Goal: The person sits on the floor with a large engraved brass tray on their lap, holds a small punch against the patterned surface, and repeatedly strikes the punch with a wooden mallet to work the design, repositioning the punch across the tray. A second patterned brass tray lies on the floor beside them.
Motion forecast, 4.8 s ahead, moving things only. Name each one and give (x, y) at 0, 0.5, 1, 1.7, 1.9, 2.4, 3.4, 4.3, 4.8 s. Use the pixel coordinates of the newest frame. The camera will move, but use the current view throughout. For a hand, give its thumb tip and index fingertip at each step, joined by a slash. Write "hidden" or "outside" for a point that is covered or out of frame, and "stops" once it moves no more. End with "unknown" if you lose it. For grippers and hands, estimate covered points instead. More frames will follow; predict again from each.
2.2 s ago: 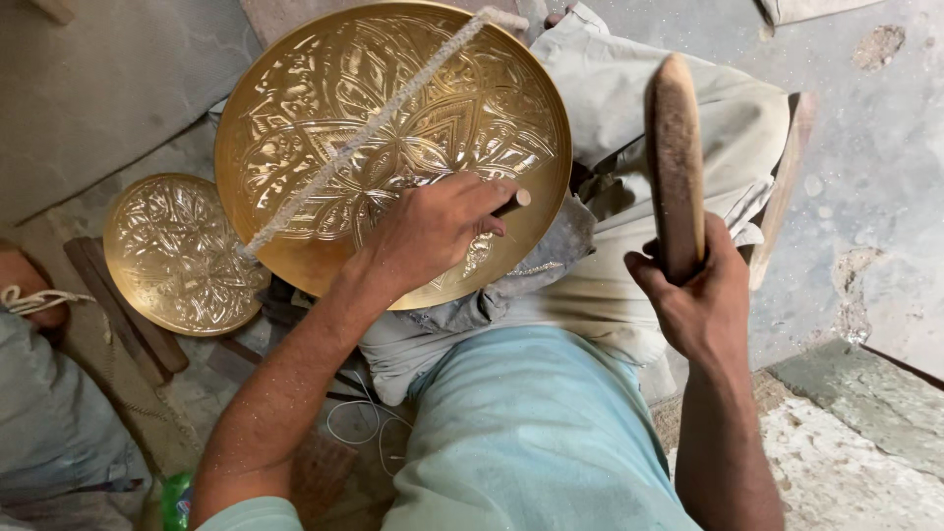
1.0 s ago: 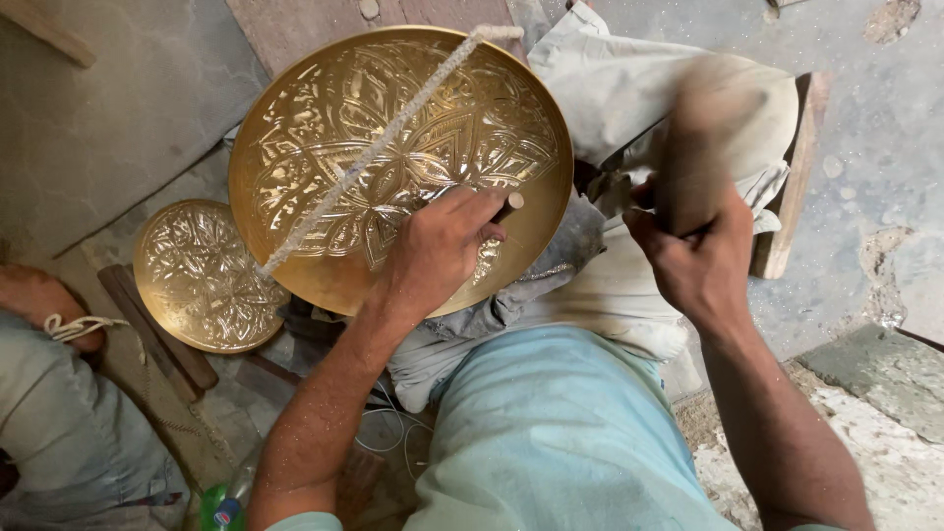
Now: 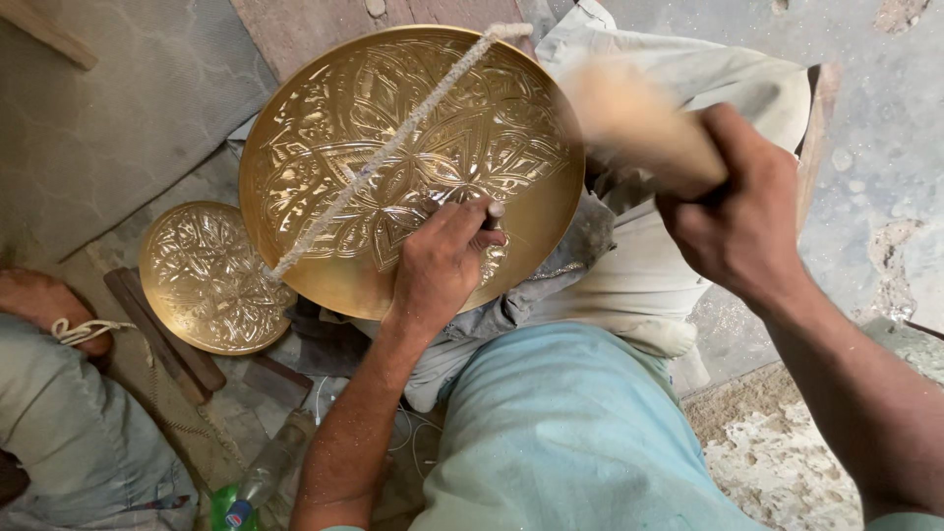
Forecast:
wooden mallet stick: (671, 143) (655, 147) (643, 145) (660, 161) (658, 177) (649, 173) (672, 129) (674, 183) (673, 206)
small metal punch with flat head: (491, 217) (480, 221) (478, 223) (478, 230) (477, 238) (476, 237) (476, 234) (479, 234) (475, 241)
left hand: (481, 235)/(492, 205) (470, 241)/(489, 211) (472, 239)/(481, 209) (484, 241)/(480, 221) (475, 245)/(480, 216) (476, 246)/(480, 220) (472, 249)/(477, 222) (479, 252)/(479, 227) (485, 253)/(475, 235)
right hand: (664, 186)/(670, 146) (659, 161)/(656, 143) (655, 171)/(642, 126) (671, 160)/(651, 142) (663, 166)/(654, 164) (668, 178)/(648, 145) (632, 180)/(640, 155) (677, 183)/(671, 174) (670, 209)/(667, 199)

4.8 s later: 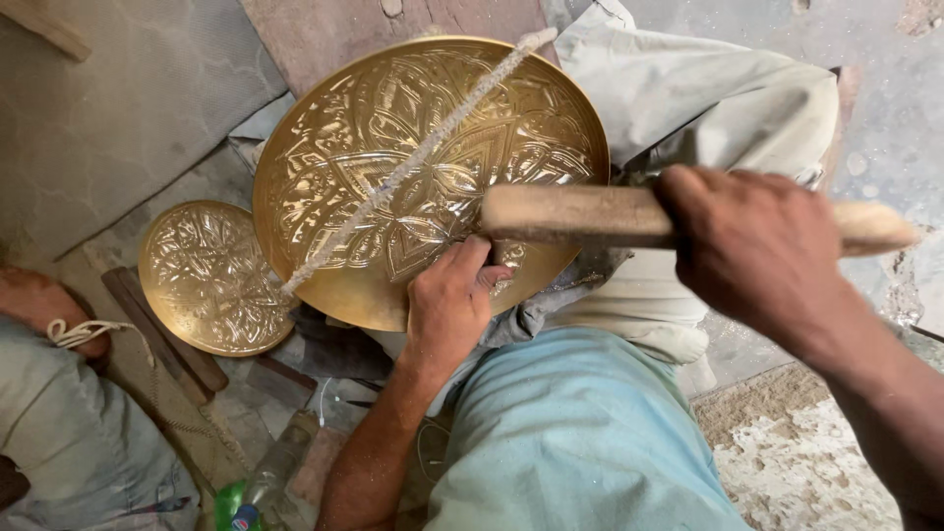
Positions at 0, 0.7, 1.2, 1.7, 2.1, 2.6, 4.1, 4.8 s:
wooden mallet stick: (696, 218) (689, 145) (712, 152) (701, 189) (673, 272) (724, 181) (784, 122) (564, 214)
small metal punch with flat head: (491, 251) (498, 248) (509, 246) (510, 252) (512, 277) hidden hidden hidden
small metal punch with rounded head: hidden hidden hidden hidden hidden hidden (438, 256) (463, 279)
left hand: (501, 264)/(492, 245) (493, 270)/(493, 243) (497, 273)/(502, 246) (492, 275)/(503, 250) (501, 287)/(505, 265) (393, 344)/(380, 338) (475, 253)/(442, 244) (483, 255)/(466, 260)
right hand: (693, 221)/(689, 210) (651, 225)/(670, 178) (682, 231)/(714, 197) (676, 254)/(710, 224) (687, 297)/(682, 252) (667, 204)/(697, 185) (735, 222)/(764, 170) (550, 193)/(508, 136)

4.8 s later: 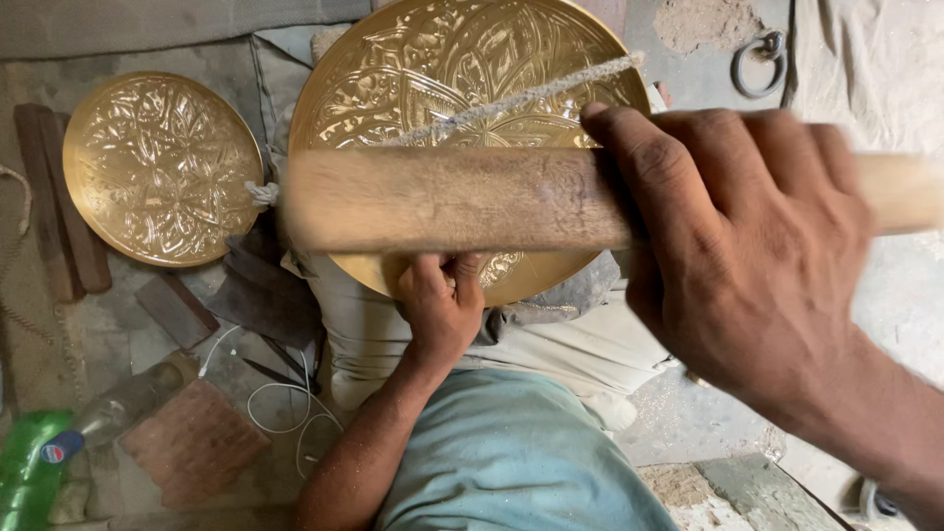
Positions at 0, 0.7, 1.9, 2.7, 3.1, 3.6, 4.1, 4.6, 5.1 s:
wooden mallet stick: (627, 199) (731, 223) (699, 200) (647, 178) (591, 143) (649, 190) (653, 207) (673, 203) (663, 190)
small metal punch with rounded head: (448, 261) (511, 229) (456, 234) (447, 259) (449, 230) (455, 246) (452, 270) (470, 239) (477, 232)
left hand: (478, 246)/(457, 245) (510, 239)/(520, 207) (483, 241)/(467, 223) (480, 242)/(462, 240) (479, 237)/(464, 232) (484, 243)/(471, 233) (481, 244)/(468, 235) (489, 240)/(472, 227) (494, 242)/(481, 224)
right hand: (621, 176)/(611, 105) (750, 239)/(736, 191) (731, 209)/(720, 159) (650, 181)/(616, 141) (656, 174)/(629, 112) (674, 187)/(645, 150) (675, 202)/(656, 161) (701, 219)/(675, 166) (702, 213)/(680, 154)

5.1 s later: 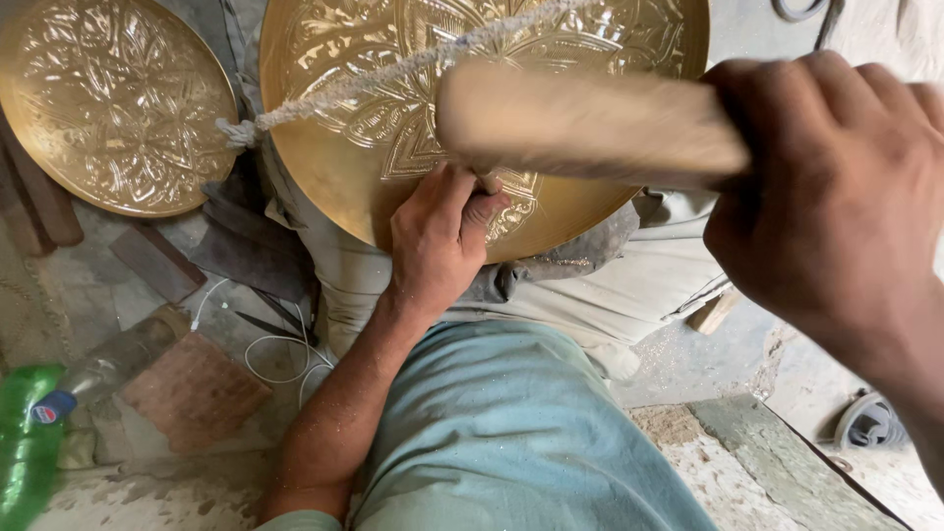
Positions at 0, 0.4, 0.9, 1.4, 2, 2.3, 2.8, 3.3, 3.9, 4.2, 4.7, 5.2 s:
wooden mallet stick: (708, 136) (708, 141) (707, 99) (712, 141) (714, 152) (714, 134) (717, 100) (726, 138) (720, 87) (727, 189) (710, 246) (747, 183)
small metal punch with rounded head: (487, 183) (492, 181) (495, 172) (498, 184) (498, 182) (497, 174) (500, 175) (503, 172) (495, 171) (535, 182) (521, 181) (518, 185)
left hand: (505, 194)/(490, 173) (505, 192)/(489, 176) (506, 195)/(494, 170) (504, 196)/(497, 166) (508, 199)/(497, 167) (506, 201)/(494, 174) (507, 201)/(498, 168) (505, 199)/(494, 166) (506, 200)/(491, 165) (517, 199)/(536, 161) (506, 204)/(513, 164) (514, 205)/(521, 154)
right hand: (750, 163)/(735, 91) (741, 163)/(735, 99) (742, 163)/(754, 98) (742, 152)/(732, 91) (750, 163)/(738, 129) (767, 169)/(738, 90) (732, 161)/(755, 85) (748, 154)/(744, 108) (745, 163)/(744, 90) (760, 210)/(737, 153) (728, 273)/(726, 222) (715, 257)/(756, 198)

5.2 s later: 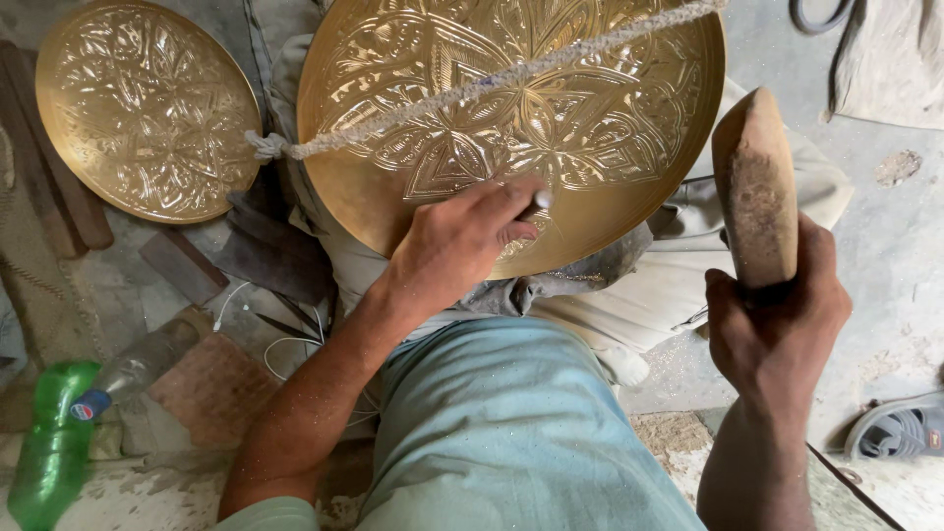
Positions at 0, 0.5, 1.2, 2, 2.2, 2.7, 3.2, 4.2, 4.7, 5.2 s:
wooden mallet stick: (760, 207) (761, 158) (624, 153) (738, 227) (713, 200) (614, 174) (630, 158) (748, 220) (783, 162) (737, 229)
small metal punch with rounded head: (534, 205) (538, 196) (456, 214) (538, 207) (507, 204) (451, 232) (447, 221) (564, 219) (516, 193) (494, 205)
left hand: (529, 224)/(538, 176) (533, 222)/(541, 184) (494, 226)/(470, 226) (522, 228)/(533, 191) (516, 223)/(503, 188) (483, 226)/(453, 231) (486, 227)/(458, 225) (531, 227)/(563, 210) (525, 224)/(511, 186) (488, 234)/(493, 198)
right hand: (726, 278)/(769, 222) (746, 225)/(772, 168) (679, 166)/(649, 115) (745, 242)/(731, 177) (723, 199)/(710, 160) (646, 178)/(617, 128) (674, 152)/(619, 80) (713, 292)/(759, 235) (725, 238)/(770, 195) (745, 291)/(772, 229)

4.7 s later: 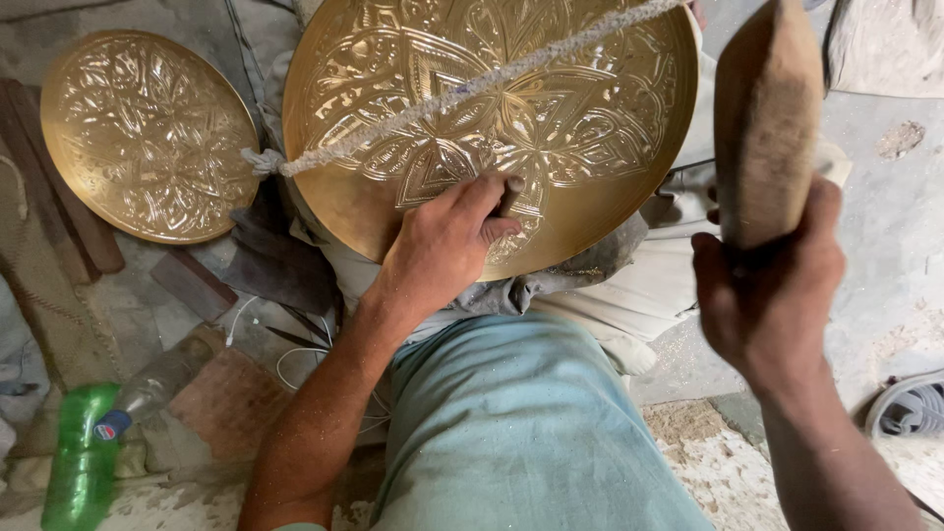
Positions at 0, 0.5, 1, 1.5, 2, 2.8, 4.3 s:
wooden mallet stick: (767, 148) (731, 215) (726, 224) (762, 193) (613, 124) (695, 290) (606, 177)
small metal punch with rounded head: (507, 195) (486, 207) (678, 135) (450, 218) (452, 211) (542, 221) (438, 246)
left hand: (519, 224)/(502, 188) (482, 237)/(485, 201) (658, 188)/(655, 142) (484, 234)/(451, 213) (489, 229)/(456, 229) (515, 246)/(540, 213) (469, 236)/(440, 236)
right hand: (716, 227)/(756, 182) (744, 277)/(766, 214) (699, 282)/(724, 239) (701, 269)/(742, 214) (676, 164)/(665, 64) (701, 298)/(698, 249) (611, 174)/(560, 126)

